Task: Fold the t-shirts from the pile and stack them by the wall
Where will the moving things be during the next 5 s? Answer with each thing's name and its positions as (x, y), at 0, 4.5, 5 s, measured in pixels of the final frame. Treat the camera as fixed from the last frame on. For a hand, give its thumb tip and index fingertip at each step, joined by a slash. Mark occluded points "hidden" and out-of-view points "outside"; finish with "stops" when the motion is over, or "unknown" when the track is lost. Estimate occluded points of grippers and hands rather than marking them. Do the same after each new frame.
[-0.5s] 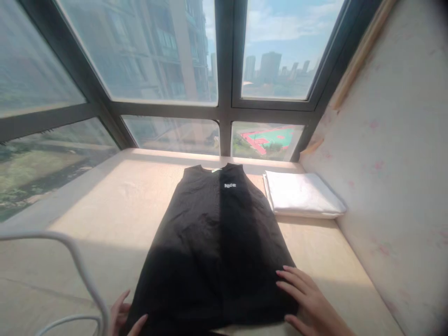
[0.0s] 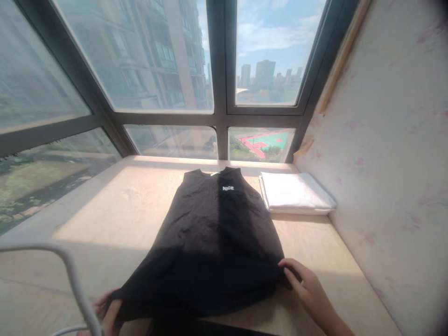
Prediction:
black sleeveless t-shirt: (212, 238) (209, 194) (210, 226)
right hand: (286, 268)/(278, 266) (300, 202)/(290, 194) (284, 262)/(280, 265)

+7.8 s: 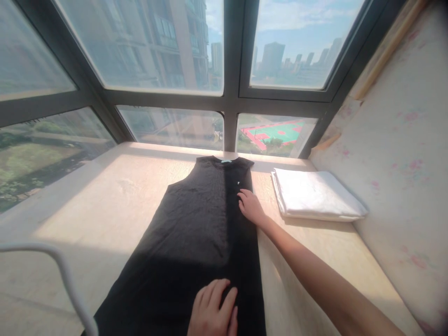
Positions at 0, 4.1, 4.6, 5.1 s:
black sleeveless t-shirt: (206, 245) (229, 248) (241, 249) (242, 245)
right hand: (241, 200)/(237, 193) (204, 191)/(204, 190) (234, 186)/(230, 179) (244, 199)/(241, 191)

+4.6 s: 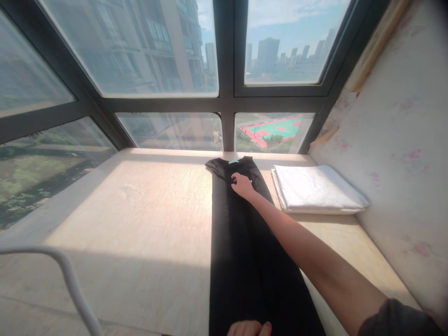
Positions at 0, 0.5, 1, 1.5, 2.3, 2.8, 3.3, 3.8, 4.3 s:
black sleeveless t-shirt: (245, 247) (246, 243) (245, 243) (245, 240) (238, 223) (237, 224) (239, 226) (245, 238) (245, 238)
right hand: (234, 185)/(230, 178) (245, 198)/(242, 190) (246, 201)/(246, 196) (248, 199)/(243, 197) (251, 196)/(245, 197) (251, 197)/(245, 197) (249, 199)/(244, 199) (257, 214)/(248, 206) (273, 281)/(265, 256)

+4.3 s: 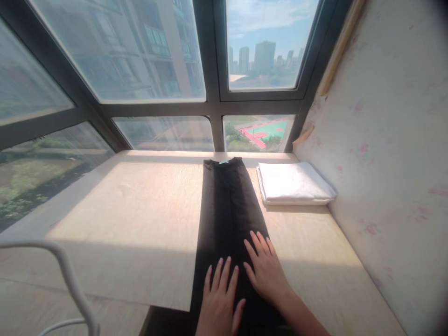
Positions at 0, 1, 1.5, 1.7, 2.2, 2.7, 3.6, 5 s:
black sleeveless t-shirt: (231, 233) (231, 236) (231, 239) (233, 245) (235, 233) (234, 227) (235, 240) (242, 267)
left hand: (237, 295)/(241, 269) (200, 320)/(220, 297) (199, 324)/(217, 319) unknown
right hand: (250, 264)/(243, 243) (279, 317)/(265, 313) (279, 316)/(268, 311) (293, 326)/(276, 331) (270, 222)/(258, 217) (258, 206)/(249, 201) (246, 241)/(241, 228) (311, 279)/(306, 260)

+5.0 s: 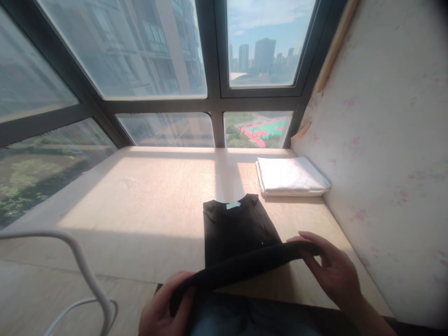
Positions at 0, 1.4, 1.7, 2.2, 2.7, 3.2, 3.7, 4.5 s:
black sleeveless t-shirt: (242, 250) (243, 245) (245, 248) (267, 232) (290, 169) (284, 171) (292, 166) (286, 162)
left hand: (188, 290)/(189, 278) (219, 235)/(216, 238) (218, 243)/(213, 240) (237, 223)/(231, 216) (270, 173)/(266, 169) (266, 175)/(259, 168) (271, 165)/(263, 155) (269, 164)/(263, 155)
right hand: (303, 253)/(298, 236) (274, 229)/(275, 230) (276, 239)/(274, 239) (303, 219)/(294, 210) (319, 165)/(313, 160) (307, 170)/(306, 164) (299, 184)/(288, 171) (319, 166)/(305, 161)

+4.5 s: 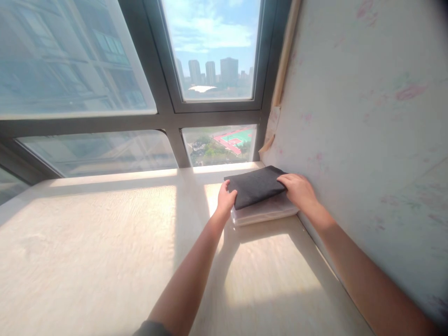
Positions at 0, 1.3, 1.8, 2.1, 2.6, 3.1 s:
black sleeveless t-shirt: (256, 186) (262, 198) stops
left hand: (238, 189)/(231, 178) (195, 312)/outside (199, 317)/outside stops
right hand: (290, 186)/(276, 181) (208, 302)/(219, 325) (204, 310)/(213, 328) (205, 310)/(212, 327) (205, 310)/(213, 329) (205, 311)/(210, 331)

